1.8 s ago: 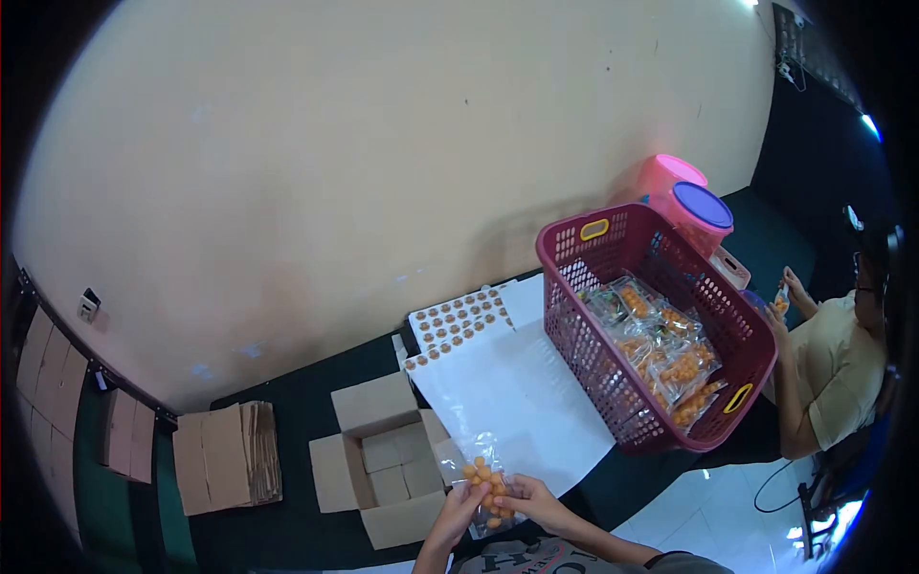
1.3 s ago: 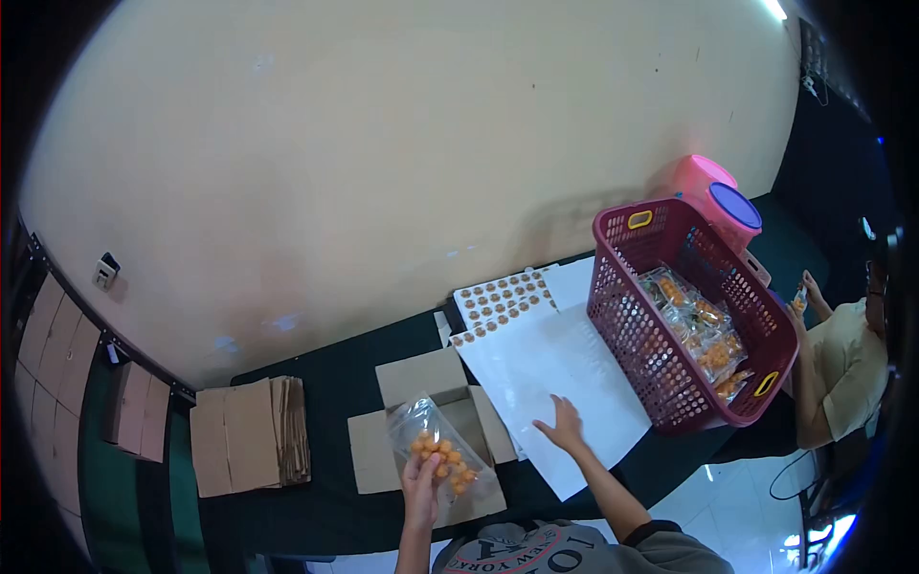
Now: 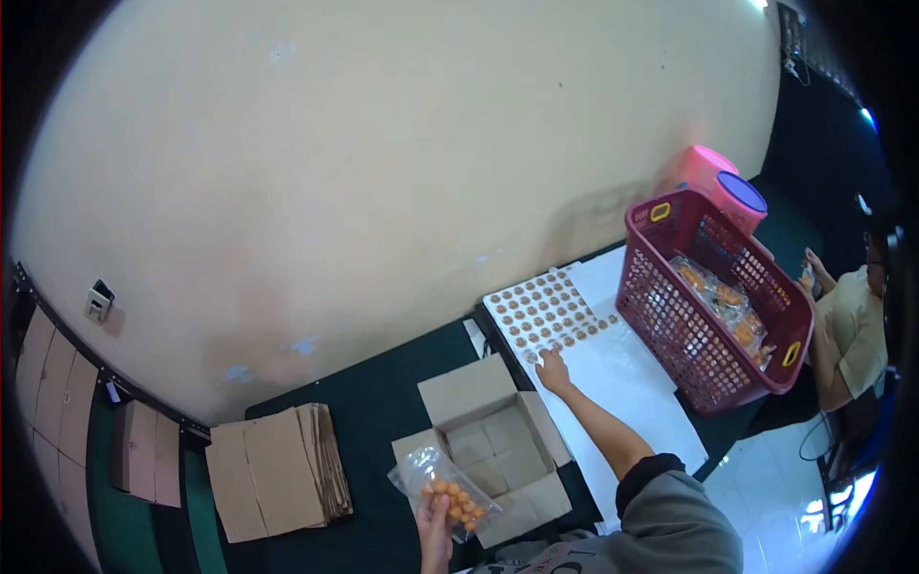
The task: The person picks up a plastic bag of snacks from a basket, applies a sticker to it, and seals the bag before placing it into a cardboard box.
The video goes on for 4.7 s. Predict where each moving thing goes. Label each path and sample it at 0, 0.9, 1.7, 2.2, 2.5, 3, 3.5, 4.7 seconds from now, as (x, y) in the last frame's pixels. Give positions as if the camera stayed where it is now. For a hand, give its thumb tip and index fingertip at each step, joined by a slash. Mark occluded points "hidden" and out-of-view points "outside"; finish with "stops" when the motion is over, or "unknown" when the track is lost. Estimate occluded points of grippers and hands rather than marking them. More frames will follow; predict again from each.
clear bag of orange snacks: (445, 492) (443, 465) (492, 447) (510, 458) (511, 459) (511, 463) (526, 456) (505, 418)
round logo sticker: hidden (536, 359) (498, 458) (518, 470) (519, 471) (518, 473) (531, 472) (509, 428)
left hand: (443, 499)/(441, 488) (441, 470)/(436, 461) (483, 456)/(478, 442) (501, 468)/(490, 450) (508, 470)/(492, 450) (504, 471)/(494, 453) (526, 474)/(508, 451) (492, 423)/(493, 405)
right hand: (535, 366)/(540, 356) (536, 354)/(537, 357) (508, 456)/(511, 450) (529, 467)/(532, 465) (528, 470)/(531, 466) (529, 472)/(529, 471) (544, 478)/(546, 471) (516, 428)/(517, 424)

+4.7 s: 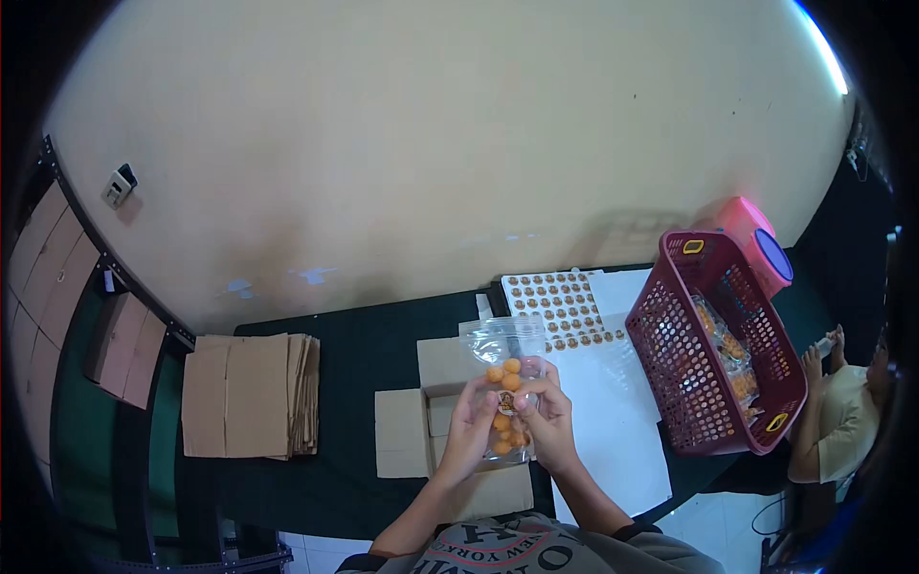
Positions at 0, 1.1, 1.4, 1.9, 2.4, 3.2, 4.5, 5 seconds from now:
clear bag of orange snacks: (505, 392) (499, 422) (495, 426) (485, 442) (482, 451) (460, 448) (463, 431) (465, 427)
round logo sticker: (507, 403) (504, 438) (500, 442) (491, 458) (486, 465) (467, 460) (468, 438) (468, 434)
left hand: (492, 393)/(496, 377) (479, 432)/(490, 414) (474, 438)/(484, 419) (483, 462)/(475, 433) (475, 466)/(471, 441) (460, 456)/(454, 449) (458, 443)/(456, 428) (457, 439)/(455, 424)
right hand: (515, 404)/(516, 400) (518, 436)/(520, 434) (514, 442)/(517, 440) (503, 460)/(508, 456) (501, 465)/(540, 418) (475, 471)/(480, 438) (478, 439)/(482, 422) (474, 445)/(479, 425)

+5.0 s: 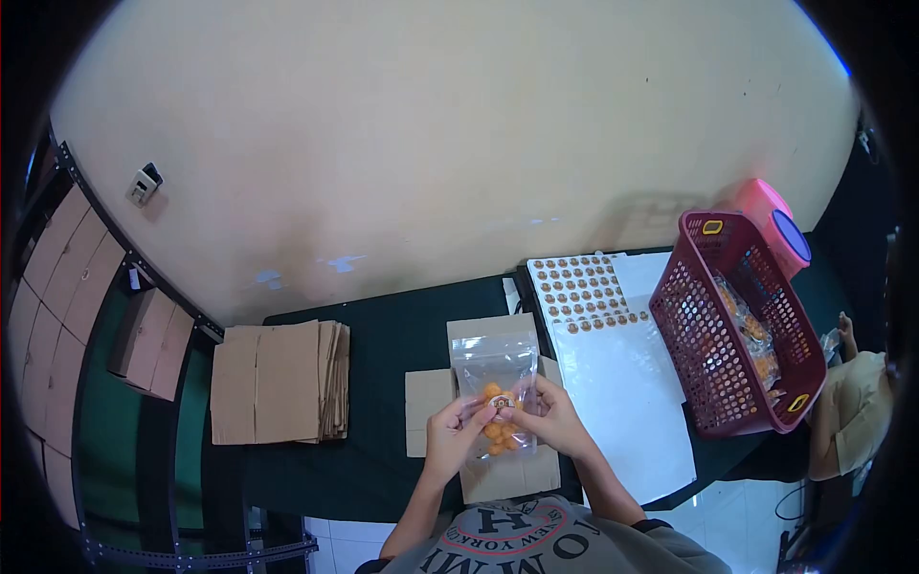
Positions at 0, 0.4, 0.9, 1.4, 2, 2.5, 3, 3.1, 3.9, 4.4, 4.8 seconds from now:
clear bag of orange snacks: (497, 397) (501, 396) (509, 402) (505, 404) (504, 415) (493, 414) (478, 423) (465, 421) (493, 391) (492, 419) (468, 431)
round logo sticker: (500, 405) (504, 409) (513, 414) (509, 415) (509, 426) (496, 428) hidden hidden hidden hidden hidden
left hand: (490, 410)/(487, 396) (493, 413)/(491, 399) (506, 419)/(504, 405) (496, 411)/(495, 407) (466, 396)/(469, 385) (453, 391)/(461, 397) (470, 406)/(470, 406) (456, 398)/(456, 399) (490, 414)/(476, 390) (478, 405)/(485, 400) (465, 398)/(462, 400)
right hand: (506, 414)/(510, 395) (510, 411)/(515, 395) (518, 401)/(521, 400) (516, 409)/(518, 402) (510, 429)/(515, 413) (506, 423)/(510, 413) (486, 423)/(498, 418) (480, 424)/(492, 418) (512, 409)/(520, 411) (511, 399)/(521, 383) (478, 421)/(492, 416)

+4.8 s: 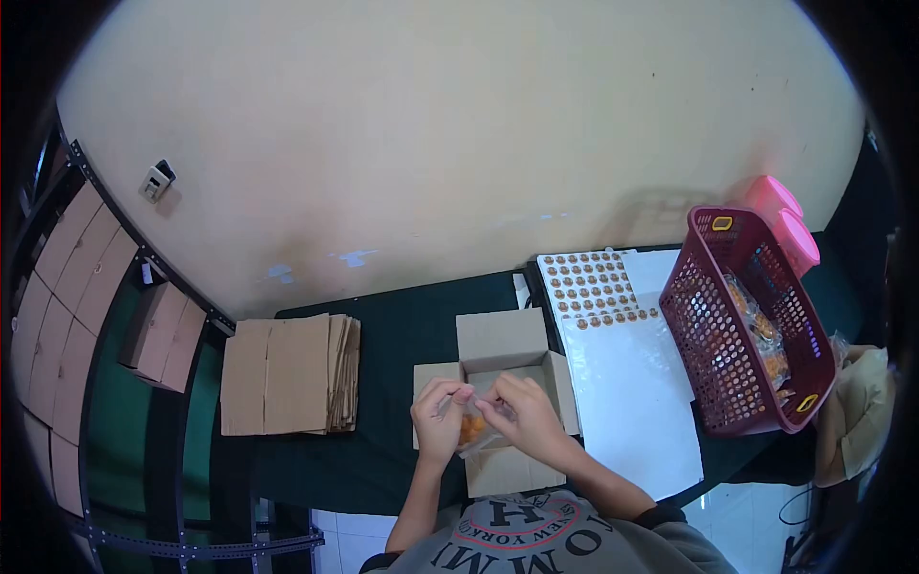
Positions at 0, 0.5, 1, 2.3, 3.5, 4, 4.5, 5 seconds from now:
clear bag of orange snacks: (470, 419) (442, 409) (511, 383) (487, 410) stops
clear bag of orange snacks: hidden hidden hidden hidden hidden (774, 360) (745, 371) (804, 334)
left hand: (469, 388)/(467, 390) (423, 365)/(425, 373) (506, 416)/(498, 389) (441, 434)/(432, 417) (635, 441)/(636, 428) (629, 437)/(621, 414) (635, 444)/(633, 427) (650, 422)/(649, 415)
right hand: (481, 410)/(495, 406) (468, 418)/(480, 420) (526, 387)/(525, 390) (490, 418)/(514, 399) (779, 376)/(777, 369) (782, 343)/(780, 336) (761, 383)/(754, 357) (810, 339)/(813, 324)

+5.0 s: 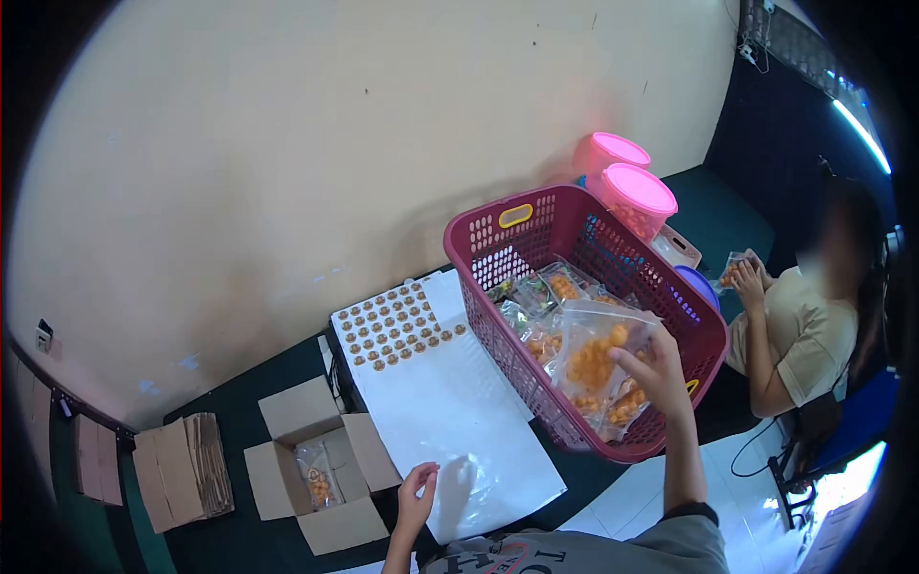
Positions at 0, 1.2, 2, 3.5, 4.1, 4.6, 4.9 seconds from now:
clear bag of orange snacks: (596, 356) (335, 477) (312, 488) (250, 499) stops
round logo sticker: hidden (355, 365) (386, 363) (245, 511) (238, 511) (245, 498) (248, 500)
left hand: (433, 475)/(434, 467) (329, 489)/(329, 481) (303, 500)/(302, 493) (241, 509)/(251, 494) (238, 506)/(248, 491) (249, 501)/(247, 482) (245, 500)/(248, 483)
right hand: (607, 362)/(617, 334) (356, 396)/(359, 404) (381, 369)/(386, 363) (252, 514)/(252, 502) (244, 514)/(247, 505) (247, 505)/(247, 494) (244, 502)/(252, 475)

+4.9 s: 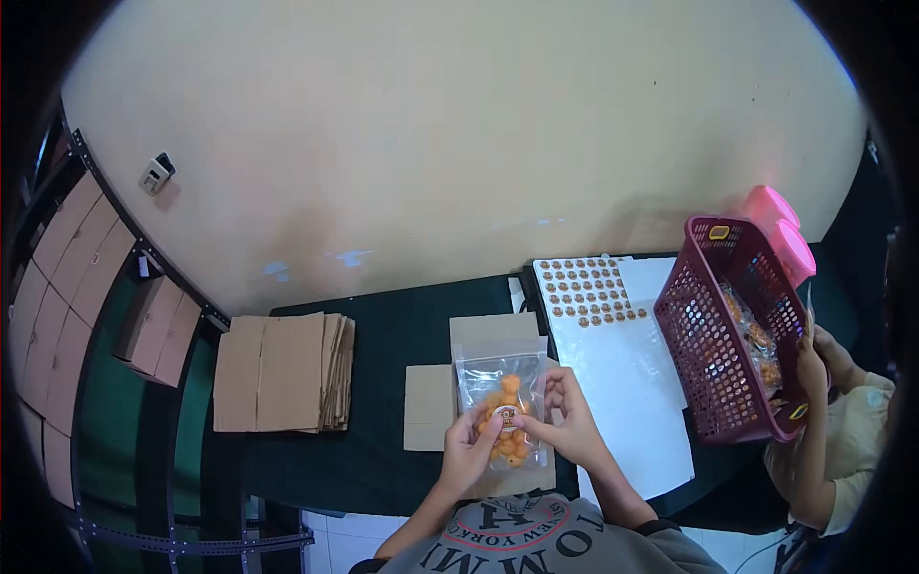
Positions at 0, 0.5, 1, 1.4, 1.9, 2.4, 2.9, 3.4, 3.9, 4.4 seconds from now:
left hand: (497, 419)/(496, 400) (499, 418)/(498, 403) (501, 416)/(499, 405) (495, 416)/(495, 406) (497, 426)/(495, 412) (489, 414)/(487, 410) (508, 430)/(505, 409) (500, 423)/(502, 411) (486, 409)/(491, 406) (481, 411)/(489, 405)
right hand: (519, 419)/(538, 387) (507, 427)/(522, 397) (513, 427)/(525, 397) (513, 428)/(521, 402) (518, 422)/(523, 409) (503, 423)/(511, 405) (512, 415)/(523, 403) (513, 409)/(521, 400) (513, 417)/(517, 401) (509, 424)/(513, 401)

